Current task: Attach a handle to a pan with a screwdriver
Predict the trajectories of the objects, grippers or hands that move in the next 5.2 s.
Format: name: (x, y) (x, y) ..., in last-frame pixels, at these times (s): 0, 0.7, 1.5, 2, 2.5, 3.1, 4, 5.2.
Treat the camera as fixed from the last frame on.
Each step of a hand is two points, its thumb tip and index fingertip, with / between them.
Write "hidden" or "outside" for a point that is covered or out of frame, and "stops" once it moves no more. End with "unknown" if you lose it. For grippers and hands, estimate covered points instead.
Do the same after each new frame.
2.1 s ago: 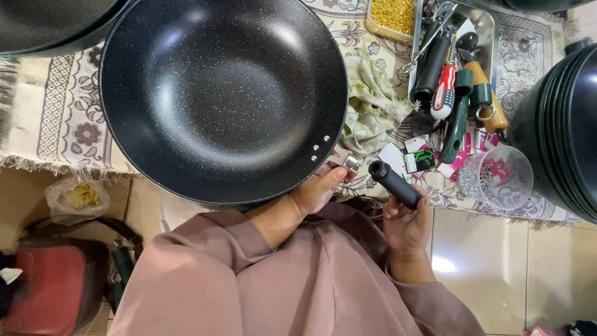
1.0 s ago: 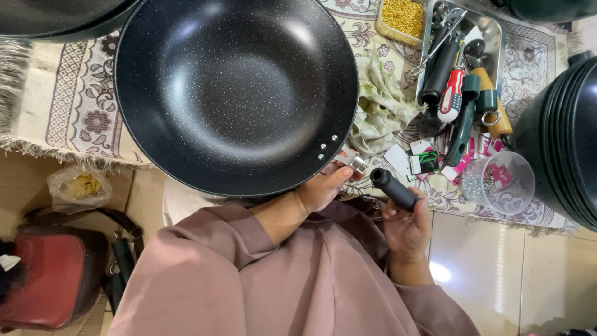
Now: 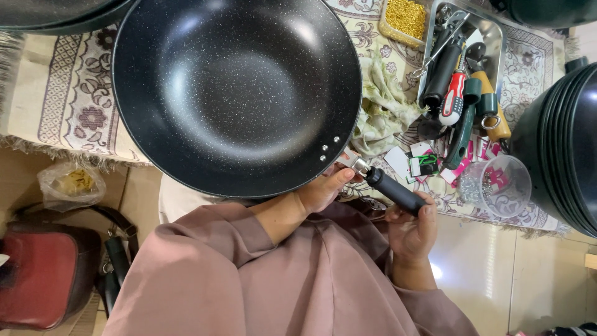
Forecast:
black speckled pan: (237, 86) (237, 86) (234, 86) (238, 86) (238, 83) (246, 82) (247, 83) (225, 77)
black pan handle: (396, 192) (405, 201) (399, 201) (396, 196) (395, 192) (390, 192) (398, 189) (400, 173)
left hand: (357, 166)/(354, 157) (359, 167)/(354, 164) (355, 166)/(349, 163) (356, 166)/(351, 159) (364, 180)/(364, 167) (385, 193)/(387, 181) (403, 206)/(412, 179) (411, 188)/(420, 167)
right hand: (428, 208)/(422, 193) (442, 226)/(437, 209) (409, 226)/(429, 211) (407, 215)/(423, 198) (417, 216)/(431, 197) (407, 213)/(425, 204) (421, 218)/(443, 205) (468, 114)/(482, 93)

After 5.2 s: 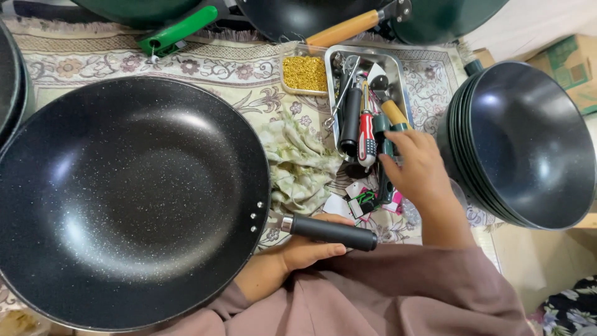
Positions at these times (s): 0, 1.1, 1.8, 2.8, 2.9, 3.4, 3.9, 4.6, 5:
black speckled pan: (126, 201) (135, 201) (141, 213) (131, 192) (128, 194) (131, 214) (145, 213) (152, 209) (147, 207)
green end cap with long hook screw: (399, 131) (399, 131) (399, 131) hidden hidden (429, 171) (438, 278) (443, 305) (426, 280)
right hand: (383, 154)/(386, 135) (403, 198)/(405, 184) (396, 226)/(399, 211) (405, 143)/(393, 122) (402, 134)/(395, 120) (424, 181)/(428, 153) (439, 295)/(442, 262) (445, 322)/(439, 294) (430, 298)/(427, 265)

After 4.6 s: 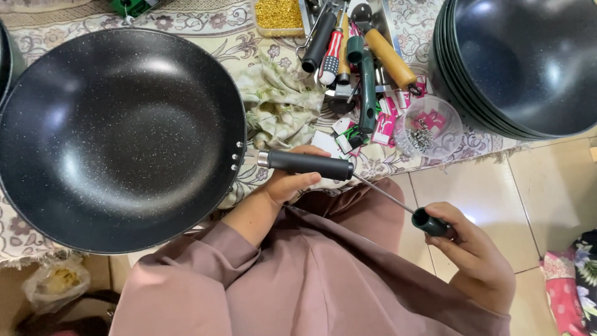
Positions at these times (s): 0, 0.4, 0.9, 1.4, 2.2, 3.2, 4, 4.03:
black pan handle: (311, 165) (308, 162) (308, 165) (309, 168) (313, 171) (314, 180) stops
green end cap with long hook screw: (430, 222) (411, 200) (408, 193) (365, 179) (361, 181) (365, 190) stops
left hand: (319, 176)/(325, 156) (317, 172)/(323, 153) (312, 175)/(320, 157) (314, 178)/(319, 156) (314, 218)/(313, 202) (270, 190)/(262, 161) (352, 189)/(359, 175) (353, 190)/(359, 175)
right hand: (434, 239)/(426, 212) (417, 217)/(412, 185) (418, 209)/(410, 181) (373, 193)/(365, 165) (363, 196)/(367, 173) (371, 202)/(375, 177) (363, 214)/(375, 175) (366, 217)/(379, 176)

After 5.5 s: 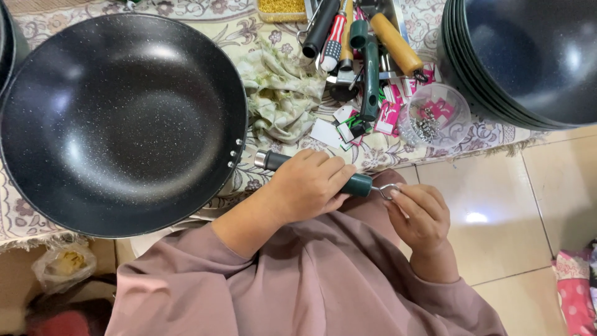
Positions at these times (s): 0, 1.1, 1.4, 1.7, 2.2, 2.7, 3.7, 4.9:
right hand: (383, 198)/(389, 192) (384, 203)/(386, 191) (384, 196)/(379, 188) (379, 202)/(392, 178) (381, 197)/(381, 187) (367, 206)/(391, 175) (378, 195)/(374, 189) (377, 196)/(377, 197)

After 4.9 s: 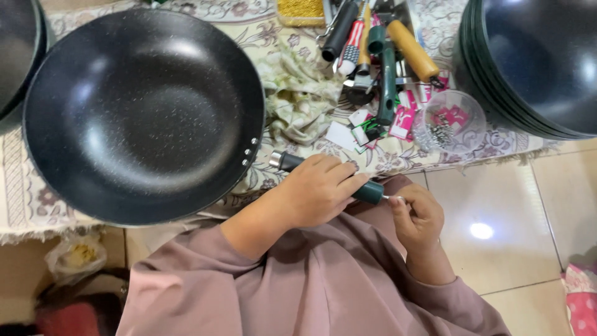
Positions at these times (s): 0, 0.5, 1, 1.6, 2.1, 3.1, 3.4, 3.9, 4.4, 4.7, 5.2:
black speckled pan: (144, 117) (146, 118) (177, 121) (189, 121) (185, 117) (183, 117) (184, 118) (182, 120) (181, 115) (178, 116) (175, 115)
black pan handle: (321, 175) (328, 177) (341, 180) (356, 179) (355, 178) (350, 178) (348, 179) (348, 180) (344, 177) stops
green end cap with long hook screw: (369, 191) (369, 193) (396, 199) (406, 196) (407, 195) (401, 197) (397, 199) (397, 198) (396, 195) (395, 189) (394, 190)
left hand: (354, 196)/(365, 175) (320, 187)/(323, 156) (308, 184)/(305, 143) (326, 189)/(327, 146) (398, 188)/(404, 182) (387, 204)/(396, 181) (389, 205)/(389, 184) (385, 203)/(387, 183) (383, 199)/(389, 179) (382, 194)/(389, 172) (381, 196)/(389, 170)
right hand: (394, 197)/(393, 198) (363, 204)/(381, 183) (393, 213)/(410, 193) (407, 200)/(421, 188) (404, 201)/(416, 186) (419, 209)/(426, 196) (431, 195)/(418, 216) (417, 213)/(427, 203) (415, 207)/(424, 196) (412, 200)/(422, 188) (413, 200)/(415, 191)

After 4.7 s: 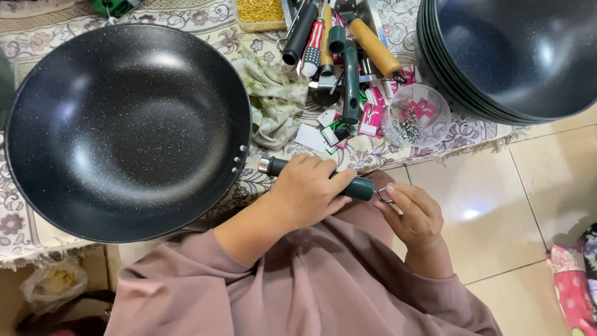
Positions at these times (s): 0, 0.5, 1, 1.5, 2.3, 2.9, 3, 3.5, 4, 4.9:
right hand: (377, 198)/(385, 186) (378, 198)/(380, 188) (375, 201)/(386, 193) (377, 201)/(380, 193) (376, 200)/(380, 187) (378, 193)/(369, 208) (379, 192)/(368, 204) (371, 210)/(380, 190) (376, 197)/(376, 187) (376, 199)/(377, 190)

